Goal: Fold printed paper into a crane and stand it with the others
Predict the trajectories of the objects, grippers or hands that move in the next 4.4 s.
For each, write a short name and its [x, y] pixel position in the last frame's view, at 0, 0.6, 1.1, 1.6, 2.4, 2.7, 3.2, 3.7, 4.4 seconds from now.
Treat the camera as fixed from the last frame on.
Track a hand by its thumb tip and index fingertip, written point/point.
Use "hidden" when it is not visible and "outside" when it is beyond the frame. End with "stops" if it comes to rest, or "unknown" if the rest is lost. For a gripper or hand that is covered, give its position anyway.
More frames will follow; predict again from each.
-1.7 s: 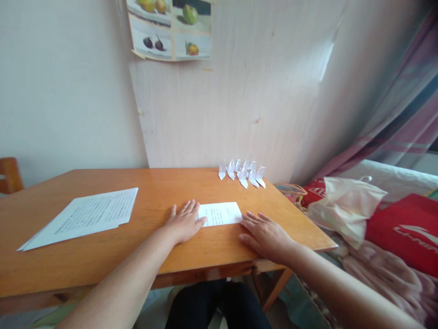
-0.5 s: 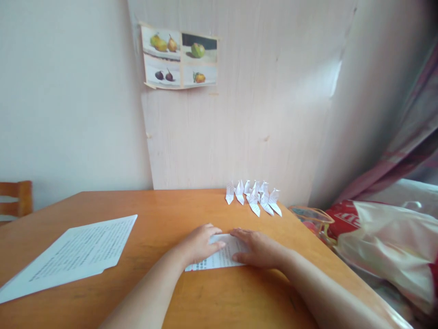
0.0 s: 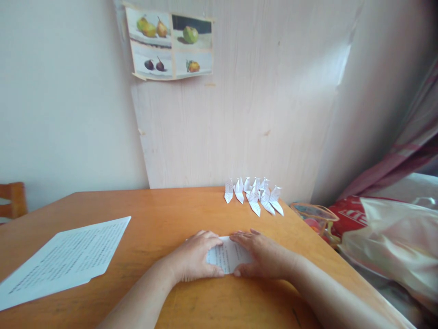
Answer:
folded printed paper sheet: [220, 256] [220, 257] [221, 254] [226, 253] [224, 254] [228, 243] [228, 230] [226, 234] [227, 234]
left hand: [224, 277]/[227, 247] [224, 281]/[228, 248] [225, 279]/[227, 250] [224, 276]/[226, 243] [224, 276]/[225, 239] [224, 264]/[228, 237] [218, 237]/[222, 239] [222, 236]/[222, 242] [228, 239]/[226, 244]
right hand: [238, 277]/[228, 241] [238, 274]/[227, 249] [240, 268]/[231, 247] [248, 242]/[240, 229] [240, 245]/[233, 233] [240, 232]/[238, 225] [247, 218]/[245, 227] [234, 237]/[231, 236] [232, 238]/[229, 241]

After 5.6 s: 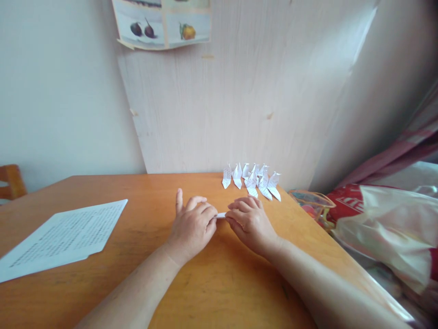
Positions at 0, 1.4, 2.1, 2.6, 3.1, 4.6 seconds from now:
folded printed paper sheet: [221, 216] [216, 210] [200, 199] [220, 227] [227, 234] [228, 244]
left hand: [213, 217]/[217, 218] [204, 200]/[207, 213] [188, 197]/[192, 193] [205, 206]/[213, 204] [205, 204]/[210, 205] [177, 186]/[197, 217]
right hand: [229, 218]/[226, 220] [236, 214]/[234, 216] [244, 210]/[242, 214] [237, 208]/[234, 216] [235, 215]/[238, 222] [236, 211]/[242, 222]

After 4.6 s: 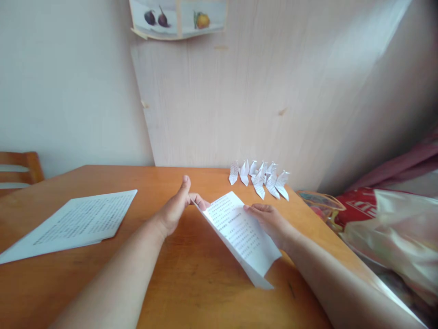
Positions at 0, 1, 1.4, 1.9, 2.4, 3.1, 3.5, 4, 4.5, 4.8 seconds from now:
folded printed paper sheet: [235, 239] [229, 247] [228, 246] [228, 248] [226, 234] [225, 223] [223, 217] stops
left hand: [187, 179]/[205, 210] [210, 233]/[221, 226] [206, 235]/[228, 233] [207, 234]/[228, 231] [218, 224]/[223, 230] [202, 192]/[220, 217] [195, 184]/[193, 183] [226, 226]/[229, 223] [223, 229]/[229, 220] [222, 229]/[227, 220]
right hand: [243, 207]/[249, 218] [249, 213]/[246, 200] [266, 224]/[243, 219] [261, 247]/[242, 228] [253, 238]/[247, 237] [249, 223]/[254, 230] [244, 214]/[260, 222] [248, 210]/[250, 201] [241, 227]/[235, 221] [240, 231]/[233, 220]

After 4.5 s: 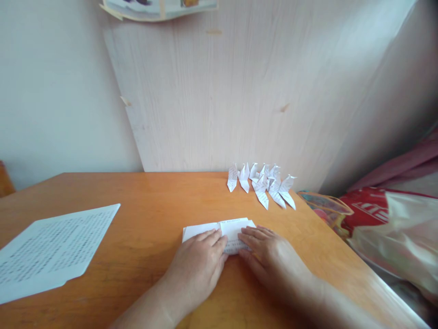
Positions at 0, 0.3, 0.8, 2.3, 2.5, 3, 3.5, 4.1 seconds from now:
left hand: [224, 255]/[230, 241] [222, 255]/[228, 240] [223, 256]/[227, 240] [222, 260]/[227, 242] [220, 259]/[227, 242] [221, 266]/[227, 243] [230, 307]/[232, 250] [231, 308]/[229, 251]
right hand: [245, 251]/[238, 241] [244, 256]/[235, 241] [245, 258]/[235, 239] [244, 258]/[235, 239] [245, 258]/[236, 240] [242, 279]/[237, 237] [248, 311]/[239, 238] [246, 319]/[239, 238]

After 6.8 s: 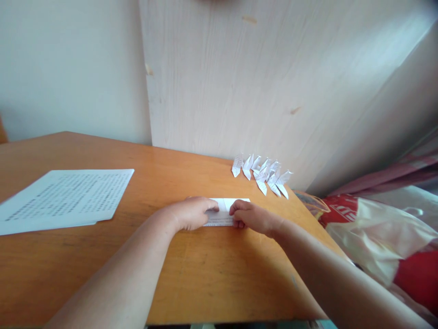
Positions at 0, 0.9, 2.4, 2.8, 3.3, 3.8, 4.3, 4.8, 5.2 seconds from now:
left hand: [210, 221]/[221, 212] [201, 219]/[215, 211] [203, 217]/[210, 217] [204, 214]/[210, 216] [203, 215]/[210, 215] [201, 216]/[210, 214] [202, 221]/[214, 206] [201, 219]/[213, 205] [200, 218]/[211, 205]
right hand: [237, 219]/[232, 217] [224, 217]/[219, 219] [206, 222]/[202, 224] [203, 222]/[199, 224] [201, 222]/[198, 223] [210, 214]/[206, 213] [212, 241]/[212, 236] [239, 235]/[239, 235] [255, 233]/[252, 232]

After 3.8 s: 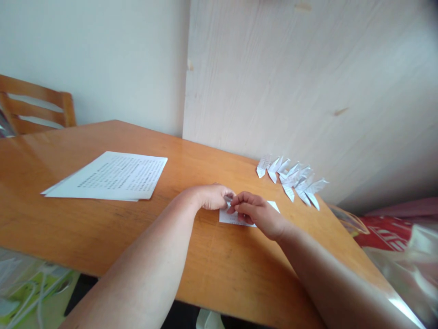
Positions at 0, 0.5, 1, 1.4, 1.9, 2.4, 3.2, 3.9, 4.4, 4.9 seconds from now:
left hand: [226, 210]/[234, 209] [226, 215]/[237, 202] [225, 212]/[236, 202] [224, 211]/[235, 201] [224, 211]/[235, 201] [228, 189]/[230, 186] [244, 218]/[241, 196] [244, 218]/[244, 197] [236, 209]/[232, 188] [234, 211]/[231, 195]
right hand: [237, 210]/[232, 208] [236, 236]/[236, 232] [265, 237]/[263, 236] [281, 238]/[276, 236] [296, 233]/[294, 238] [284, 204]/[277, 201] [271, 217]/[268, 200] [273, 213]/[270, 199] [270, 218]/[268, 203] [271, 219]/[268, 202]

